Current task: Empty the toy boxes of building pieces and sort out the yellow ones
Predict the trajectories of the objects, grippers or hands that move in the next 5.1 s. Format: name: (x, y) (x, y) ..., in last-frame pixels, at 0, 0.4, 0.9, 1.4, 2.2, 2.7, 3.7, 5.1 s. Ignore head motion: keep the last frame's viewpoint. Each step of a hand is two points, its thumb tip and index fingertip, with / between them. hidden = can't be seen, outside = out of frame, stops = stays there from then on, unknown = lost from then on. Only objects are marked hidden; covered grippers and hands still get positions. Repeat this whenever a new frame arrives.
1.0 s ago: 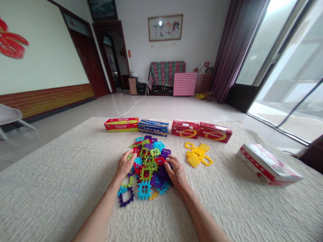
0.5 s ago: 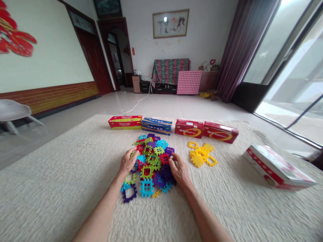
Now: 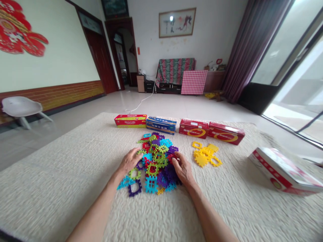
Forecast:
pile of mixed-colour building pieces: (154, 162) (155, 163) (156, 163) (157, 162) (160, 157) (162, 156) (161, 156) (160, 158)
small bunch of yellow frame pieces: (160, 191) (160, 191) (160, 191) (160, 191) (160, 191) (163, 187) (191, 167) hidden
left hand: (141, 154)/(141, 149) (144, 182)/(142, 161) (147, 190)/(147, 170) (148, 186)/(152, 172) (161, 157)/(161, 152) (160, 155)/(159, 149) stops
right hand: (174, 158)/(173, 153) (174, 171)/(175, 161) (167, 193)/(168, 170) (173, 185)/(170, 171) (177, 155)/(178, 150) (165, 191)/(163, 186) (197, 164)/(195, 165) (184, 172)/(181, 162)

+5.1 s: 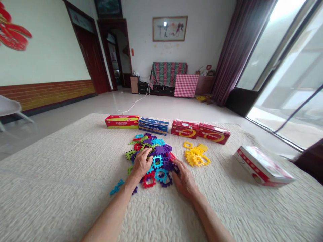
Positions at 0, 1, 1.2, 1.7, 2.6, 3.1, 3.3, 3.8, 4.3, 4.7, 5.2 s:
pile of mixed-colour building pieces: (151, 159) (150, 157) (150, 157) (150, 158) (151, 159) (149, 160) (149, 159) (151, 159) (145, 158) stops
left hand: (151, 155)/(153, 149) (160, 170)/(162, 158) (158, 167)/(160, 157) (155, 164)/(158, 156) (133, 151)/(131, 148) (130, 158)/(130, 154) (130, 162)/(129, 157) (139, 156)/(139, 151) (173, 155)/(179, 153) (189, 147)/(191, 143) (195, 151)/(195, 148)
right hand: (175, 172)/(172, 161) (177, 173)/(174, 163) (177, 173)/(173, 163) (176, 172)/(172, 163) (167, 183)/(166, 165) (166, 183)/(165, 165) (167, 183)/(166, 165) (168, 183)/(167, 166) (188, 170)/(184, 159) (194, 166)/(200, 154) (200, 166)/(202, 156)

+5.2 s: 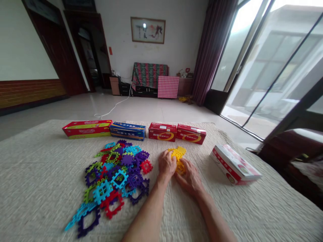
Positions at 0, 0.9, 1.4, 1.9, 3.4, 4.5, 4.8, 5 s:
pile of yellow building pieces: (178, 160) (178, 165) (179, 170) (179, 176) stops
left hand: (172, 156)/(173, 152) (172, 150)/(173, 149) (174, 153)/(176, 155) (176, 154)/(174, 161) (176, 161)/(178, 161) (175, 154)/(177, 154) (171, 148)/(172, 148) (171, 149)/(172, 148)
right hand: (177, 172)/(179, 160) (183, 153)/(182, 147) (188, 162)/(181, 153) (189, 160)/(181, 157) (185, 151)/(184, 150) (184, 155)/(181, 153) (187, 155)/(184, 154) (188, 162)/(183, 158)

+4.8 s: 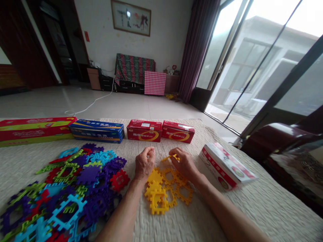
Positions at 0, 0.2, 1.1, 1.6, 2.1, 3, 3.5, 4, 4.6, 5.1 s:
solid yellow square piece: (169, 158) (168, 163) (175, 154) (173, 154) (173, 154) (174, 157) stops
yellow lattice square piece: hidden hidden (182, 180) (182, 180) (182, 180) (182, 180) (182, 180) (184, 169) (184, 171) (179, 152)
left hand: (154, 151)/(155, 150) (153, 153)/(155, 151) (154, 154)/(157, 153) (154, 155)/(157, 153) (154, 155)/(157, 153) (142, 164)/(148, 159) (145, 160)/(150, 156) (147, 160)/(151, 156) stops
right hand: (173, 158)/(170, 157) (175, 167)/(168, 163) (180, 159)/(174, 152) (178, 159)/(173, 154) (178, 159)/(173, 152) (190, 181)/(186, 171) (186, 192)/(179, 180) (188, 169)/(185, 161) (190, 181)/(184, 168) (183, 160)/(179, 148)

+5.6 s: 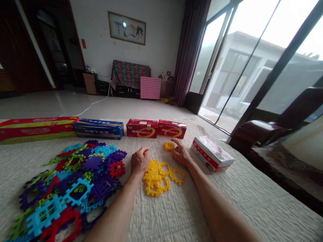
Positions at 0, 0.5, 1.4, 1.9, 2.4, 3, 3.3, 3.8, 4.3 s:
yellow piece with round hole: (165, 169) (165, 169) (173, 160) (173, 160) (174, 151) (169, 145) stops
right hand: (174, 150)/(170, 141) (167, 163)/(161, 159) (175, 165)/(169, 157) (181, 165)/(169, 159) (178, 156)/(172, 149) (170, 149)/(171, 138) (164, 149)/(172, 137) stops

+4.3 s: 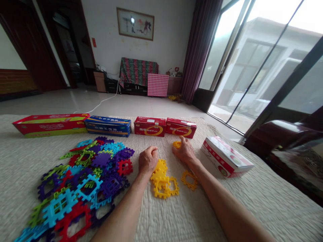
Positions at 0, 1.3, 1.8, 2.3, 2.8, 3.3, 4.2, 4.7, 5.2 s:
solid yellow square piece: hidden (161, 167) (167, 156) (172, 161) (175, 156) (179, 144) (178, 145) (178, 145) hidden
solid yellow square piece: hidden (158, 171) (162, 163) (163, 162) (163, 162) (163, 162) (165, 161) (183, 144) (179, 143)
right hand: (174, 147)/(178, 135) (169, 167)/(167, 168) (174, 155)/(174, 157) (181, 162)/(176, 157) (182, 160)/(175, 154) (185, 148)/(178, 140) (169, 167)/(167, 157) (183, 148)/(186, 145) (180, 144)/(185, 140)

